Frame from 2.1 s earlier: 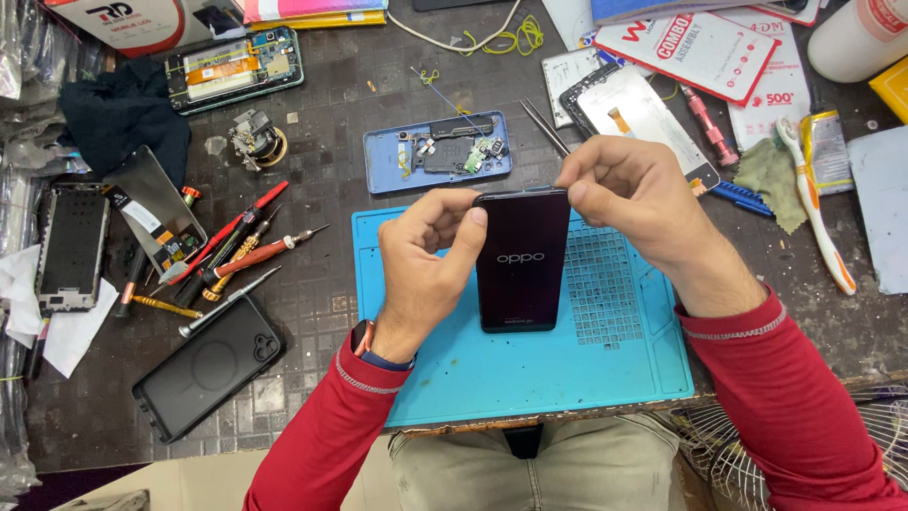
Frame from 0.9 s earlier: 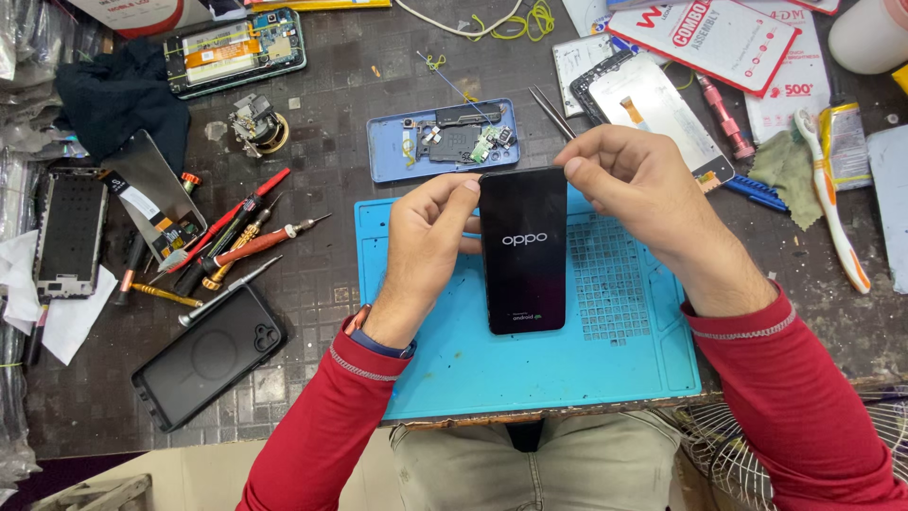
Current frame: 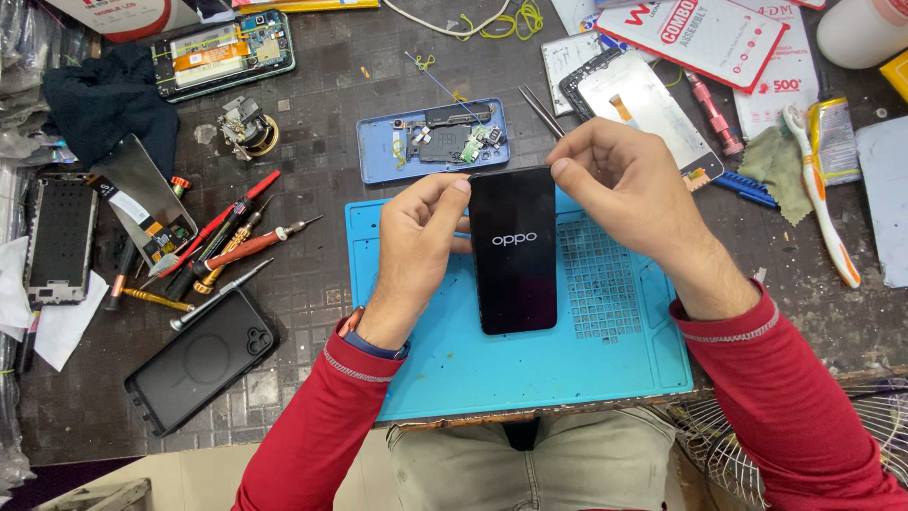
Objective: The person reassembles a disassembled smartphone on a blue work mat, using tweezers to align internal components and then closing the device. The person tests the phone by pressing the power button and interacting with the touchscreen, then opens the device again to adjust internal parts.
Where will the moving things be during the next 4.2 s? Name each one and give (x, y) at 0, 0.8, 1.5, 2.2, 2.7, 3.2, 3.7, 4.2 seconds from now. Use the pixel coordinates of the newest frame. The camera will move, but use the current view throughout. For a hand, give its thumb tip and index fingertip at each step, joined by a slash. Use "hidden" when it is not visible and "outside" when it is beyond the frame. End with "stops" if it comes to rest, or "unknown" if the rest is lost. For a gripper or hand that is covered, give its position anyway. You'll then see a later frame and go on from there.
right hand: (555, 167)/(554, 165) (557, 167)/(561, 165) (490, 339)/(467, 266) (518, 359)/(467, 260) (531, 262)/(531, 187) (524, 322)/(477, 259) (542, 261)/(520, 222) (578, 162)/(589, 164)

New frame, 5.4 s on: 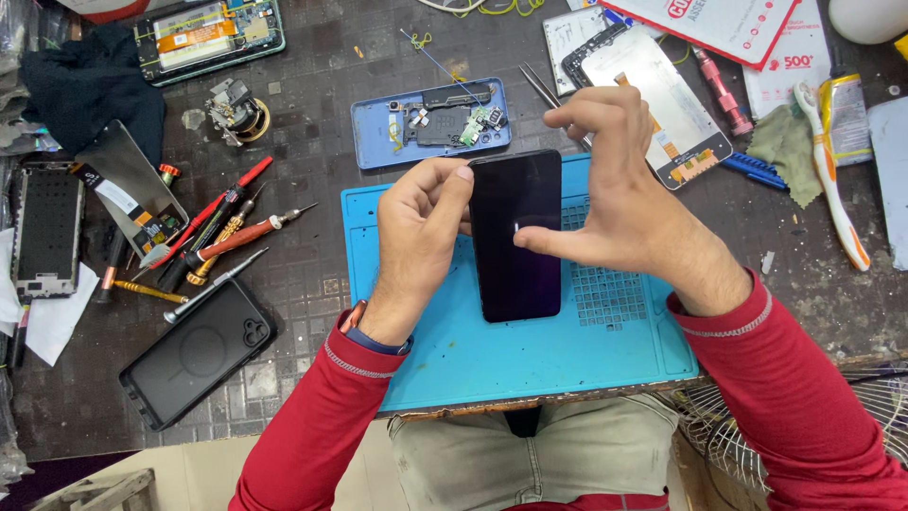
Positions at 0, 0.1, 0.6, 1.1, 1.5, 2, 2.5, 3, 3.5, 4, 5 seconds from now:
left hand: (466, 171)/(480, 175) (464, 173)/(480, 177) (467, 174)/(482, 177) (467, 172)/(481, 179) (467, 174)/(481, 176) (468, 172)/(483, 176) (469, 170)/(480, 177) (472, 172)/(484, 179) (475, 176)/(486, 180) (475, 177)/(486, 181) (482, 181)/(493, 184)
right hand: (520, 234)/(555, 118) (529, 200)/(571, 103) (535, 272)/(568, 119) (560, 163)/(627, 74) (543, 187)/(598, 87) (529, 249)/(567, 133) (515, 272)/(550, 126) (555, 168)/(625, 87) (561, 153)/(613, 91) (510, 234)/(562, 124) (574, 137)/(601, 99)

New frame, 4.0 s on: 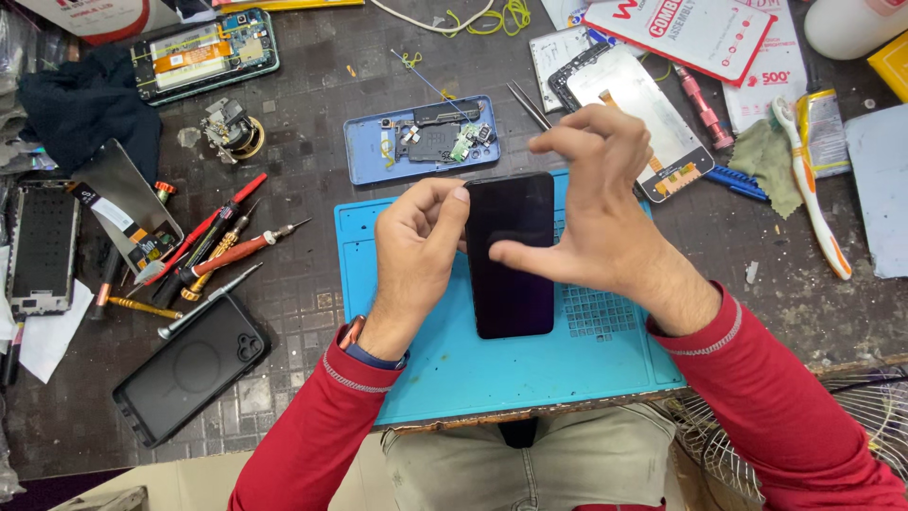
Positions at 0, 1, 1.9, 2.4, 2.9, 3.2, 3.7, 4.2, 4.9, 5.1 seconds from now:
right hand: (497, 247)/(544, 140) (556, 152)/(582, 115) (577, 140)/(591, 127) (558, 153)/(553, 167) stops

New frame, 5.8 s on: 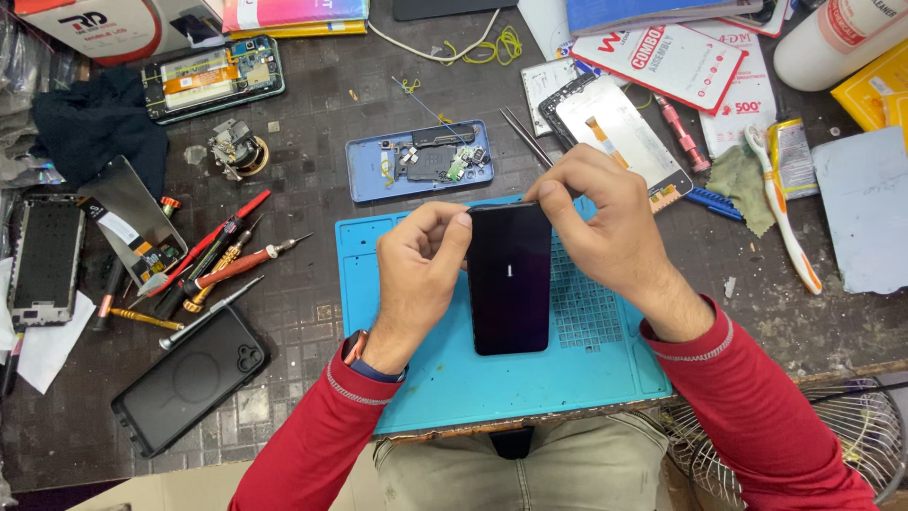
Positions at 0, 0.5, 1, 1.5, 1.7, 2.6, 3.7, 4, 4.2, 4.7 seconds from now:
right hand: (545, 189)/(536, 197) (545, 188)/(537, 197) (547, 188)/(538, 196) (560, 170)/(550, 184) (571, 160)/(560, 177) (566, 166)/(559, 181) (505, 270)/(483, 207) (506, 272)/(480, 207) (537, 264)/(480, 204) (556, 260)/(488, 206)

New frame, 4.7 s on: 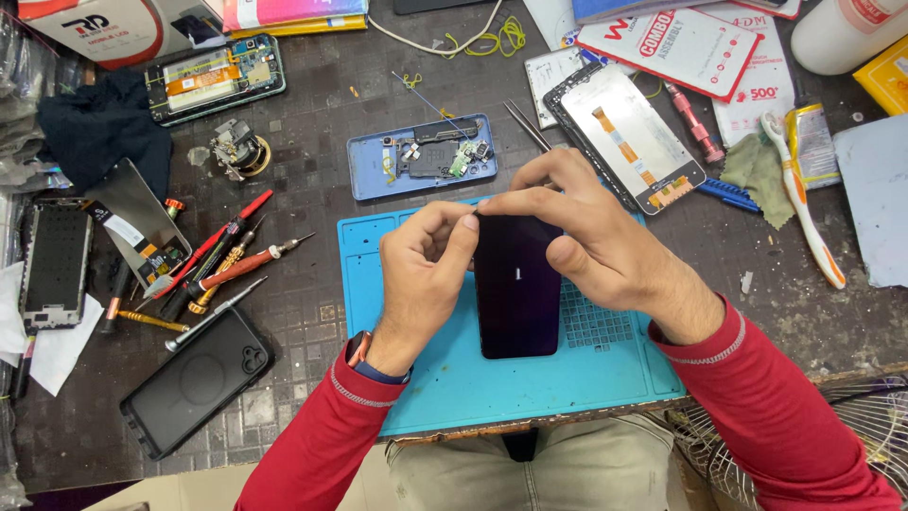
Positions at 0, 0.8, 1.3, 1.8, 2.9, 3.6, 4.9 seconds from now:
black Oppo smartphone: (518, 282) (520, 283) (522, 283) (520, 284) (522, 286) (521, 288) (504, 269)
left hand: (471, 222)/(482, 220) (475, 218)/(483, 220) (475, 218)/(484, 222) (475, 219)/(484, 223) (478, 220)/(489, 222) (477, 221)/(488, 227) (452, 206)/(466, 211)
right hand: (563, 257)/(492, 202) (556, 267)/(492, 203) (582, 240)/(514, 202) (503, 283)/(510, 202) (496, 279)/(511, 203) (535, 199)/(516, 205) (526, 225)/(531, 178)

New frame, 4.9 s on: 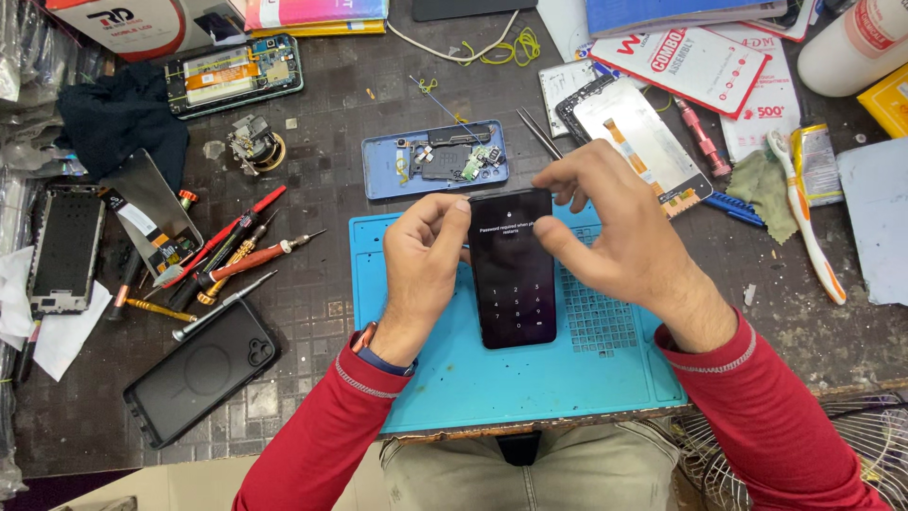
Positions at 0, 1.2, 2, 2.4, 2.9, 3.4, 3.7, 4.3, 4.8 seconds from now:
left hand: (464, 205)/(477, 210) (461, 203)/(474, 207) (463, 205)/(476, 209) (463, 205)/(476, 210) (463, 219)/(480, 210) (454, 232)/(476, 212) (447, 235)/(472, 213) stops
right hand: (538, 226)/(545, 181) (554, 215)/(575, 141) (562, 225)/(547, 161) (569, 259)/(534, 174) (564, 268)/(529, 183) (557, 273)/(525, 190) (551, 273)/(522, 191) (550, 278)/(521, 188) (544, 278)/(519, 194)

